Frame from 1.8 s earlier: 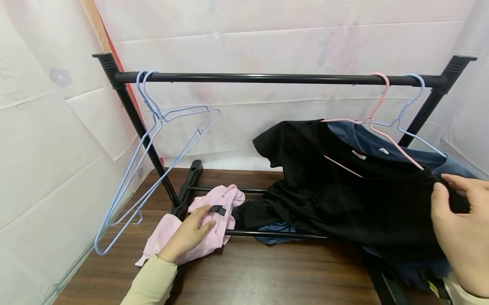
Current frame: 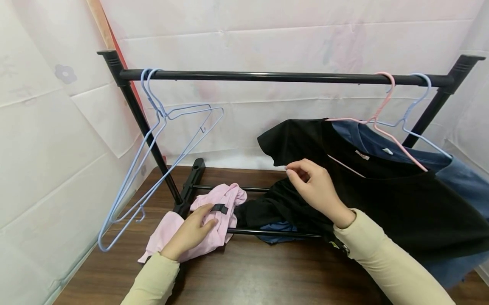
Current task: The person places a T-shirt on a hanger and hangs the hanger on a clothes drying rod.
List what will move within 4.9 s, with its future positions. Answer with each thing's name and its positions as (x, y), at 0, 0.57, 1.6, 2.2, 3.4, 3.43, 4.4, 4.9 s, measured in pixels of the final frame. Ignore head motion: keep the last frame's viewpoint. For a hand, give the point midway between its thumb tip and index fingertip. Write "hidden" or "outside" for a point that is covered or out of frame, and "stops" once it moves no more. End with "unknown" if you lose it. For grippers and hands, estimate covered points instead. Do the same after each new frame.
right hand: (280, 172) (242, 175) (168, 174) (142, 164) (138, 155) (139, 156) (156, 178) (161, 176)

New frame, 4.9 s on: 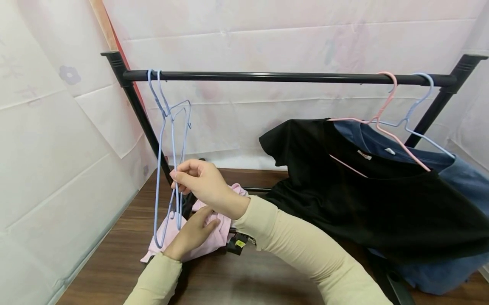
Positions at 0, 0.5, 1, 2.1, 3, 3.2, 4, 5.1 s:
light blue wire hanger: (177, 153) (183, 149) (202, 149) (241, 152) (272, 169) (275, 172) (285, 178) (282, 171)
left hand: (213, 214) (211, 213) (210, 213) (209, 213) (210, 213) (210, 213) (210, 213) (207, 222)
right hand: (164, 176) (171, 173) (193, 172) (239, 180) (272, 191) (277, 192) (290, 193) (298, 187)

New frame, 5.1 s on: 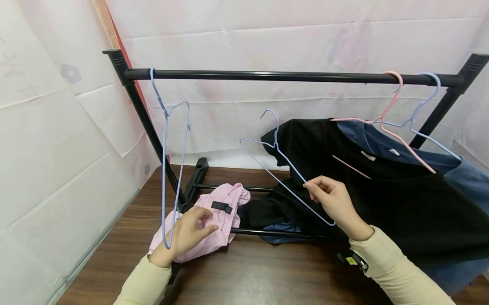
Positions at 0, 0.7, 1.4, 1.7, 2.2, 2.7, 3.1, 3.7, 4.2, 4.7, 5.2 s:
light blue wire hanger: (283, 171) (284, 171) (286, 172) (286, 172) (287, 176) (288, 177) (289, 177) stops
pink T-shirt: (208, 221) (208, 221) (211, 222) (215, 225) (222, 228) (223, 230) (223, 230) (223, 230) (223, 229) (224, 226) (224, 218)
left hand: (208, 222) (209, 230) (211, 213) (220, 213) (229, 224) (232, 193) (233, 171) (231, 172) (231, 185) (231, 174) (228, 153)
right hand: (300, 187) (301, 188) (304, 188) (305, 188) (305, 192) (307, 194) (309, 194) (310, 196) (311, 197) (311, 198) (315, 199)

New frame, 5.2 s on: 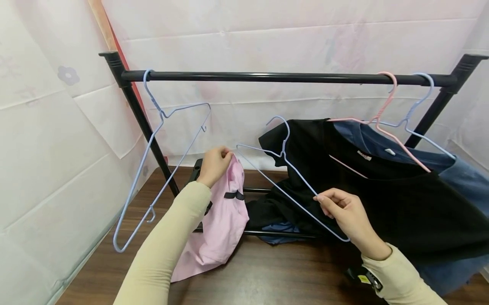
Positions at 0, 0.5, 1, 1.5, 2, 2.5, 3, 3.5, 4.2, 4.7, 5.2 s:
light blue wire hanger: (289, 180) (289, 180) (284, 182) (278, 185) (272, 181) (269, 177) (267, 173) (265, 171) stops
pink T-shirt: (222, 219) (218, 217) (221, 222) (221, 222) (221, 221) (222, 219) (225, 217) (228, 214) stops
left hand: (225, 154) (217, 144) (216, 158) (215, 155) (221, 153) (227, 148) (236, 146) (246, 146) (253, 153) (245, 148) (244, 137)
right hand: (312, 199) (312, 200) (311, 205) (306, 208) (300, 205) (296, 200) (294, 196) (289, 194) stops

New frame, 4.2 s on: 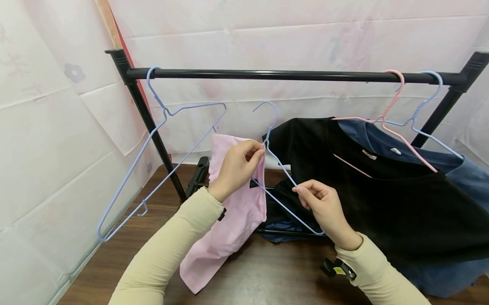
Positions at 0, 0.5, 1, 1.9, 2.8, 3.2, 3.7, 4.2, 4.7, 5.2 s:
light blue wire hanger: (267, 168) (267, 167) (267, 168) (265, 165) (259, 163) (258, 158) stops
left hand: (257, 151) (249, 146) (248, 135) (249, 142) (241, 140) (236, 136) (237, 134) (238, 136) stops
right hand: (290, 190) (291, 192) (291, 192) (292, 188) (311, 180) (309, 181) (276, 195) (261, 207) (258, 219) (261, 214)

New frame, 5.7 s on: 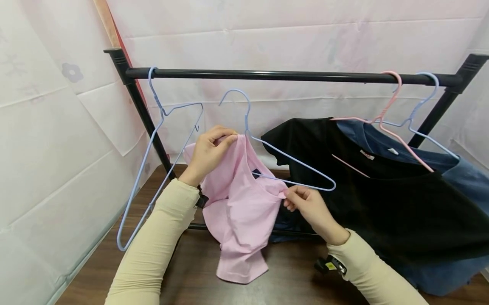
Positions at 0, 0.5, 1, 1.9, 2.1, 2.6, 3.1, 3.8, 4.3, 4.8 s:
light blue wire hanger: (253, 157) (249, 153) (248, 153) (241, 153) (240, 154) (244, 157) (247, 160) (248, 158) (246, 157) (244, 156)
pink T-shirt: (240, 202) (245, 201) (244, 201) (251, 199) (252, 199) (255, 198) stops
left hand: (231, 136) (227, 133) (226, 134) (221, 135) (220, 136) (225, 140) (229, 142) (230, 141) (228, 141) (225, 139)
right hand: (278, 196) (293, 186) (293, 190) (314, 184) (318, 182) (316, 176) (307, 164) (295, 166) (298, 174) (306, 175)

